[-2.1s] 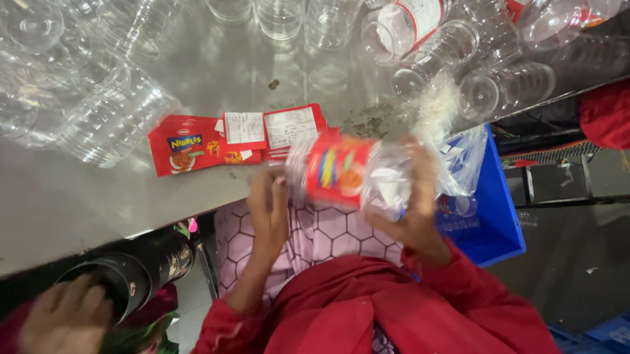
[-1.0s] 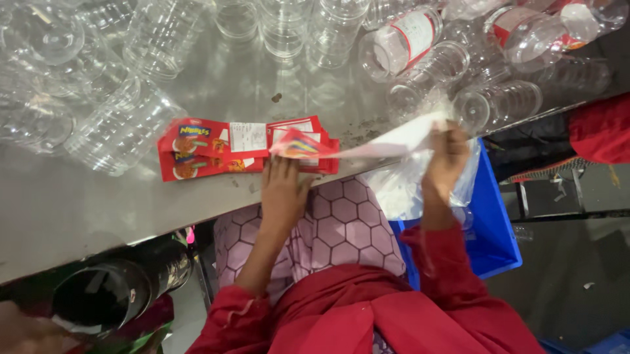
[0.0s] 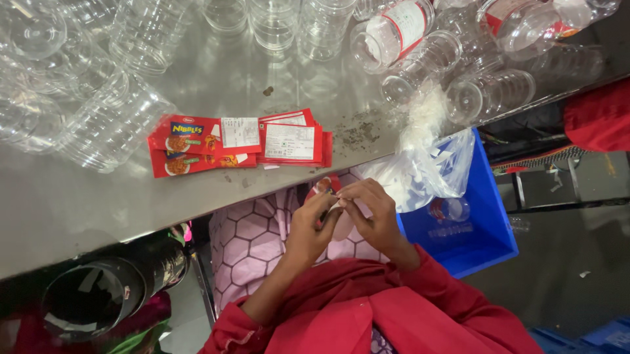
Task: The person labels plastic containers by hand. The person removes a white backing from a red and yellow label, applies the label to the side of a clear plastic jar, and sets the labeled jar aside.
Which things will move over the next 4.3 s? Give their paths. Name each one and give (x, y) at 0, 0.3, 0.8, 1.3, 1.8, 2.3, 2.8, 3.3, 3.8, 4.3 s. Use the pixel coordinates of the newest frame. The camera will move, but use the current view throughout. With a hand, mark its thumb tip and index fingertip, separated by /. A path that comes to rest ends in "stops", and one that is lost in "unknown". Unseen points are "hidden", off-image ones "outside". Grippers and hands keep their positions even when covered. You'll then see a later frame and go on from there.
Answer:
clear plastic jar: (421, 67) (421, 67) (421, 67) (421, 67) (421, 67) (421, 67) (421, 67) (421, 67) (425, 65) (332, 110)
red and yellow label: (335, 205) (339, 211) (339, 211) (340, 210) (268, 194) (318, 210) (296, 210) (316, 224) (321, 240) (310, 244)
white backing strip: hidden hidden (370, 184) (388, 170) hidden hidden hidden hidden hidden hidden
left hand: (340, 211)/(338, 203) (340, 213)/(337, 202) (344, 214)/(336, 208) (340, 217)/(331, 209) (243, 188)/(236, 185) (340, 209)/(333, 195) (335, 210)/(335, 202) (306, 194)/(315, 196) (313, 201)/(326, 218) (298, 203)/(316, 217)
right hand: (347, 201)/(346, 198) (382, 172)/(380, 174) (372, 186)/(368, 188) (382, 176)/(382, 169) (325, 227)/(321, 216) (345, 195)/(347, 194) (339, 203)/(336, 198) (441, 166)/(439, 157) (405, 94)/(415, 71) (328, 180)/(325, 155)

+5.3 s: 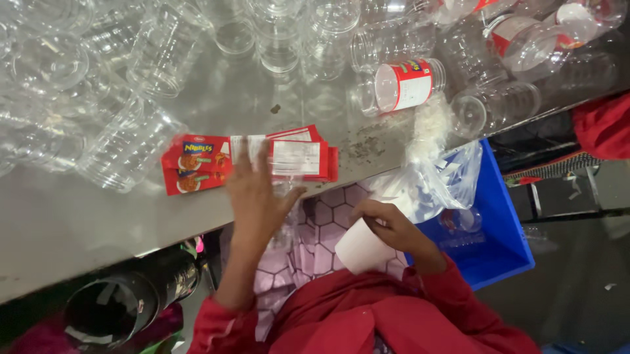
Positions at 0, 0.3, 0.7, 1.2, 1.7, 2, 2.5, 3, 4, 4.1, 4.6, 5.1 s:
clear plastic jar: (281, 211) (321, 231) (338, 244) (338, 248) (335, 183) (326, 201) (332, 197) hidden hidden hidden hidden hidden
red and yellow label: (364, 246) (389, 212) (335, 265) (346, 250) (330, 191) (331, 199) (333, 199) hidden hidden hidden hidden hidden
red and yellow label: (251, 152) (251, 152) (251, 152) (251, 152) (251, 152) (251, 152) (251, 152) (251, 152) (238, 148) (239, 149) (239, 153) (241, 154)
left hand: (302, 188)/(272, 151) (321, 220)/(302, 182) (310, 221)/(320, 201) (327, 263)/(324, 212) (324, 222)/(326, 209) (318, 228)/(322, 214) (308, 213)/(309, 218) (286, 173)/(293, 149) (293, 172)/(296, 160) (293, 172)/(297, 155) (318, 188)/(322, 174) (321, 186)/(312, 161)
right hand: (367, 222)/(356, 220) (394, 196)/(387, 187) (349, 242)/(352, 233) (362, 230)/(367, 221) (358, 216)/(384, 172) (354, 218)/(357, 208) (372, 203)/(364, 151) (480, 72)/(468, 39) (318, 168)/(317, 158) (318, 165)/(318, 160) (320, 163)/(317, 155) (319, 141)/(321, 139)

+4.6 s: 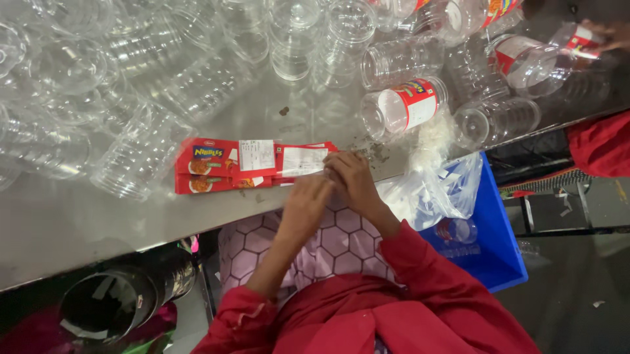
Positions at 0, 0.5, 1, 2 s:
red and yellow label: (258, 156) (258, 156) (335, 184) (347, 222)
left hand: (324, 197)/(330, 183) (327, 195)/(320, 170) (350, 213)/(340, 199) (341, 215)/(338, 213)
right hand: (328, 173)/(326, 165) (327, 151)/(329, 150) (383, 187)/(382, 180) (394, 186)/(385, 190)

